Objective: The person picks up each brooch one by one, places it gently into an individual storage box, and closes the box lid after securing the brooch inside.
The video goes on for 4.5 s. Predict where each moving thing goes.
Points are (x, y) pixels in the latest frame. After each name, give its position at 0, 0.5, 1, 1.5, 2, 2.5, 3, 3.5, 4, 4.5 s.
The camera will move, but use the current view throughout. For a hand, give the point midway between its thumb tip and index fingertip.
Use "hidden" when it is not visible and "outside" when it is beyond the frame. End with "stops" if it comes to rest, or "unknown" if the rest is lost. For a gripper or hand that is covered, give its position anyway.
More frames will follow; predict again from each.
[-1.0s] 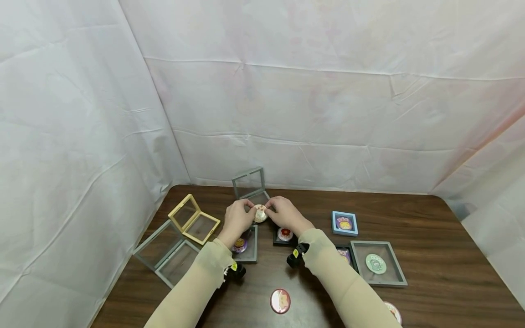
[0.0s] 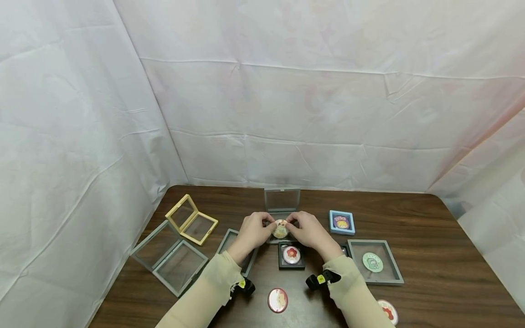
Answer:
left hand: (275, 225) (276, 227) (278, 228) (276, 228) (276, 230) (276, 230) (275, 230) (271, 228) (268, 228) (262, 223)
right hand: (284, 226) (287, 224) (290, 223) (290, 224) (291, 227) (292, 225) (291, 225) (298, 211) (298, 203) (296, 211)

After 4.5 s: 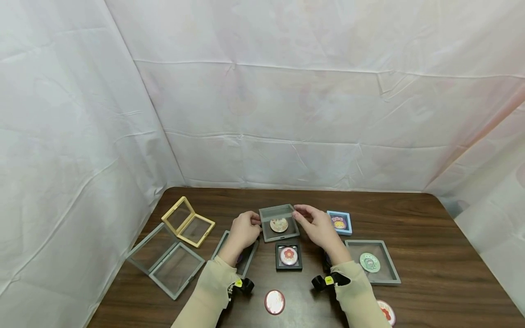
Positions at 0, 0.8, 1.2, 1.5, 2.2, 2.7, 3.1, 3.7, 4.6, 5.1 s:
left hand: (259, 224) (264, 224) (264, 226) (265, 226) (265, 227) (266, 227) (266, 227) (265, 227) (261, 230) (215, 246)
right hand: (293, 212) (294, 226) (293, 227) (293, 227) (293, 228) (294, 228) (293, 228) (294, 228) (293, 230) (292, 232)

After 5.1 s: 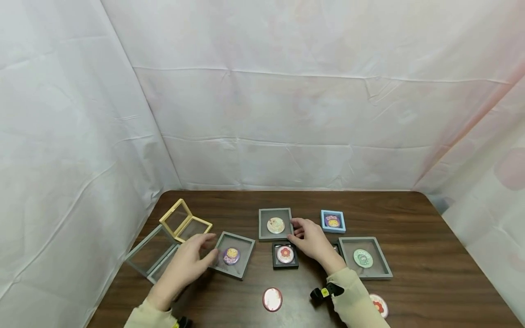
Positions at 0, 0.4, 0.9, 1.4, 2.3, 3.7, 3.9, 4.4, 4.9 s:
large gray hinged display box: (162, 258) (162, 258) (166, 261) (169, 260) (186, 256) stops
left hand: (214, 246) (168, 275) (150, 283) (155, 273) (176, 270) (176, 267) stops
right hand: (288, 231) (288, 231) (288, 232) (288, 234) (280, 273) (267, 305) (266, 308) (265, 303) (266, 288)

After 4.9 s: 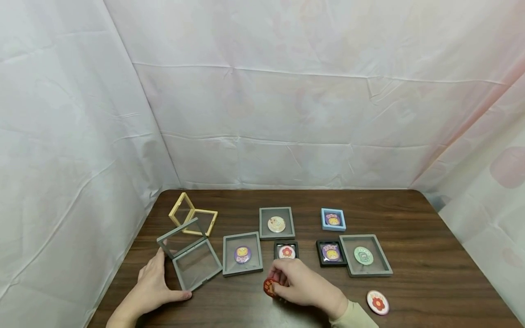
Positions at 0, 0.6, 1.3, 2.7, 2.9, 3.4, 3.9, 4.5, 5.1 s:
red paw-print brooch: (272, 288) (240, 262) (202, 258) (198, 263) stops
right hand: (269, 286) (238, 260) (199, 256) (199, 261) (199, 261) (200, 260) (201, 258) (197, 228) (197, 232)

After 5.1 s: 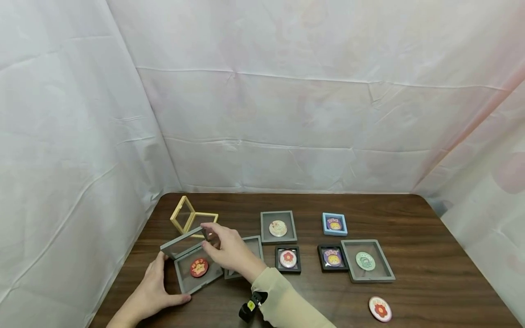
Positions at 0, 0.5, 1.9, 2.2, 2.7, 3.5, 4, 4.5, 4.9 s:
right hand: (197, 235) (201, 242) (210, 272) stops

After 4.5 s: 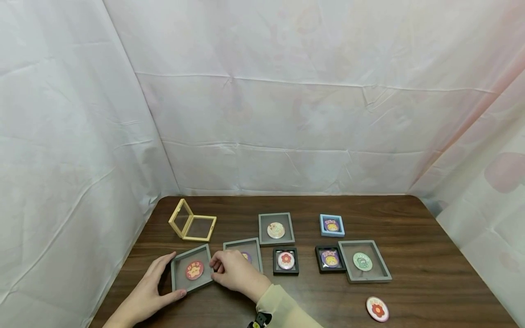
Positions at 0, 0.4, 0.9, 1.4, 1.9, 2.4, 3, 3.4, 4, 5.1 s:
left hand: (177, 273) (178, 274) (178, 274) (178, 273) (171, 250) (172, 232) (174, 232) (175, 231) (177, 233) (180, 234)
right hand: (209, 274) (209, 274) (208, 278) (208, 280) (210, 284) (229, 288) (298, 277) (354, 294) (376, 311) (374, 309)

